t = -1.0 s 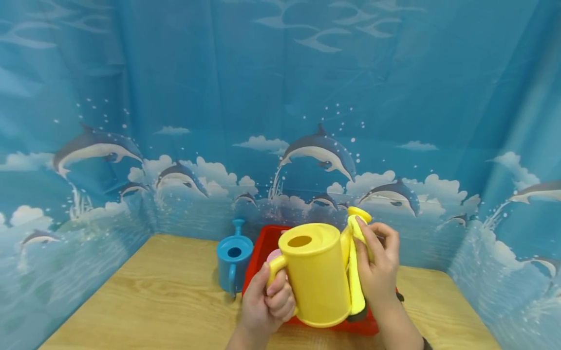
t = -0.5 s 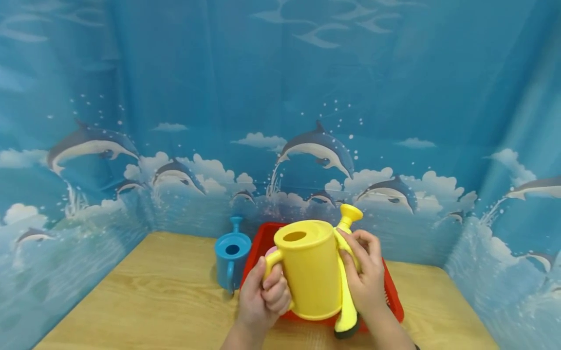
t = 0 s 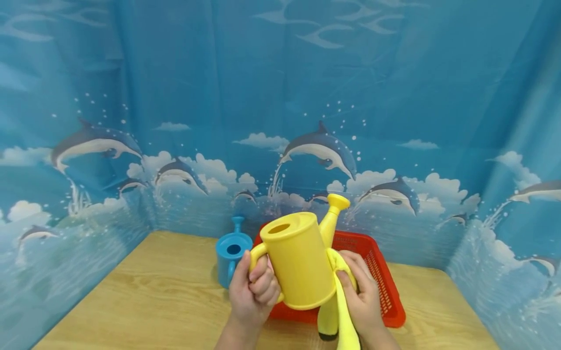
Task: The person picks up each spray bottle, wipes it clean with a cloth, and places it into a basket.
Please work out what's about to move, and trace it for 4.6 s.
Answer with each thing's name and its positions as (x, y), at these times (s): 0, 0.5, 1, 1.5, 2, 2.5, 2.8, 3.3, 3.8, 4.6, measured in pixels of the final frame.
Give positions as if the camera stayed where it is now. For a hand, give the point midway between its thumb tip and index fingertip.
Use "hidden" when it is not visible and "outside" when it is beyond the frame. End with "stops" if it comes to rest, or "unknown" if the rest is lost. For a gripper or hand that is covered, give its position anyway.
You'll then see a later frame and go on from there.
yellow watering can: (299, 262) (298, 261) (301, 261) (307, 263) (306, 262) (304, 261) (304, 266) (304, 269) (301, 268) (309, 276)
yellow cleaning cloth: (341, 306) (340, 311) (378, 301) (399, 296) (398, 298) (397, 298) (403, 297) (401, 298) (402, 298) (386, 303)
left hand: (248, 268) (246, 266) (252, 268) (272, 277) (296, 291) (305, 301) (309, 305) (306, 303) (303, 304) (313, 309)
right hand: (336, 262) (339, 271) (379, 262) (410, 257) (410, 257) (409, 256) (413, 256) (410, 256) (410, 257) (375, 259)

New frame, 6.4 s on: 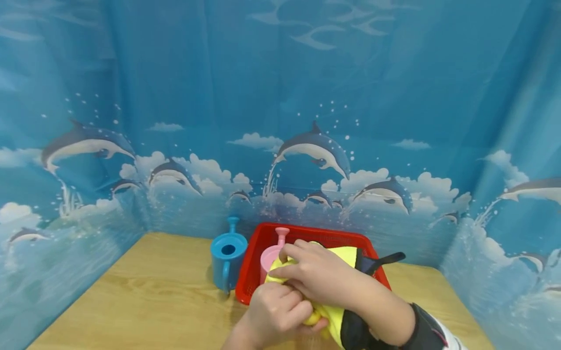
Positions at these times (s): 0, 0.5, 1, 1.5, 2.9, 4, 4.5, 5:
yellow watering can: (311, 316) (313, 321) (290, 280) (290, 282) (293, 290) (292, 294) (297, 299) (291, 292)
yellow cleaning cloth: (336, 313) (334, 307) (358, 317) (355, 318) (342, 304) (320, 287) (315, 284) (346, 300)
left hand: (316, 318) (314, 326) (308, 319) (308, 324) (297, 319) (296, 321) (293, 322) (286, 318)
right hand: (276, 285) (276, 284) (304, 295) (301, 287) (291, 275) (271, 265) (264, 263) (293, 270)

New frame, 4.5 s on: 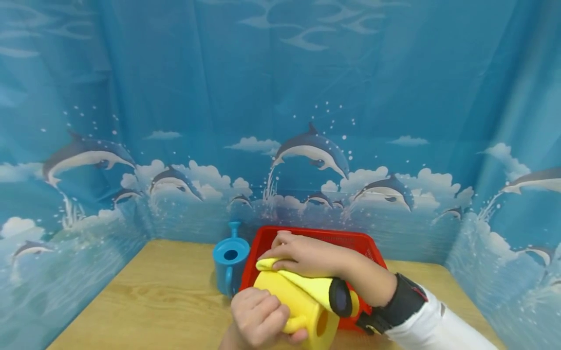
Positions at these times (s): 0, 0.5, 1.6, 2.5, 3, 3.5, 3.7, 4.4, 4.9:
yellow watering can: (296, 303) (291, 296) (296, 307) (284, 297) (289, 300) (298, 305) (297, 304) (285, 298) (290, 300)
yellow cleaning cloth: (316, 287) (347, 302) (307, 285) (347, 316) (344, 310) (326, 284) (328, 286) (358, 316) (347, 310)
left hand: (293, 326) (287, 323) (287, 335) (268, 323) (275, 329) (284, 335) (281, 333) (264, 323) (275, 334)
right hand: (265, 267) (293, 273) (265, 261) (300, 276) (296, 271) (280, 259) (282, 257) (319, 281) (304, 271)

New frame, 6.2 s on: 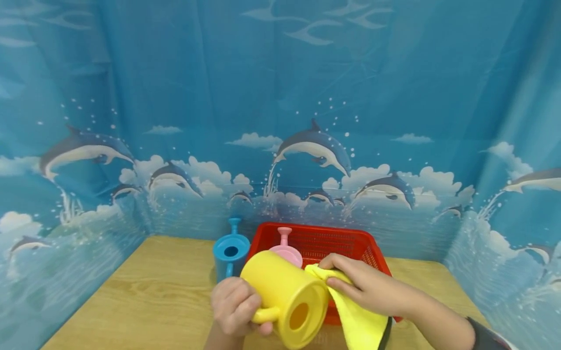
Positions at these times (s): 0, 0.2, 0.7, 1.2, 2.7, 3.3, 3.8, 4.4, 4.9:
yellow watering can: (285, 294) (287, 295) (293, 298) (297, 301) (286, 298) (296, 300) (282, 293) (276, 285) (278, 280)
yellow cleaning cloth: (357, 315) (361, 318) (356, 313) (348, 300) (364, 323) (355, 320) (371, 314) (390, 303) (388, 303)
left hand: (262, 315) (264, 317) (274, 326) (285, 335) (260, 318) (276, 323) (261, 306) (257, 286) (251, 265)
right hand: (320, 280) (324, 284) (308, 270) (288, 257) (316, 290) (302, 281) (325, 292) (352, 267) (363, 260)

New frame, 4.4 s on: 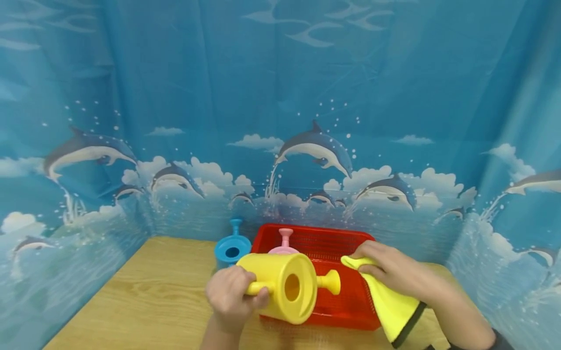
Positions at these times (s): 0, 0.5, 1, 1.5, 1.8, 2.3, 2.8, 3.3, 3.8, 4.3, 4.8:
yellow watering can: (277, 286) (279, 281) (278, 277) (286, 276) (300, 275) (323, 275) (333, 269) (333, 273) (327, 273) (326, 275) (321, 276)
yellow cleaning cloth: (392, 304) (389, 305) (397, 299) (404, 300) (415, 299) (427, 297) stops
left hand: (258, 286) (253, 266) (251, 257) (261, 250) (272, 252) (298, 258) (316, 266) (332, 282) (330, 291) (328, 296) (324, 305)
right hand: (353, 268) (365, 261) (396, 262) (410, 265) (423, 265) (438, 262) (441, 262) (440, 262) (439, 263) stops

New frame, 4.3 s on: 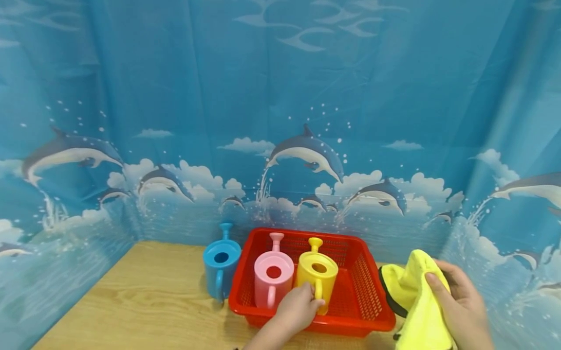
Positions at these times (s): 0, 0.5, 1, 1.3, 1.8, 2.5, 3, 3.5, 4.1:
left hand: (318, 302) (314, 311) (316, 310) (314, 308) (299, 289) (244, 261) (212, 262) (210, 272) (207, 277)

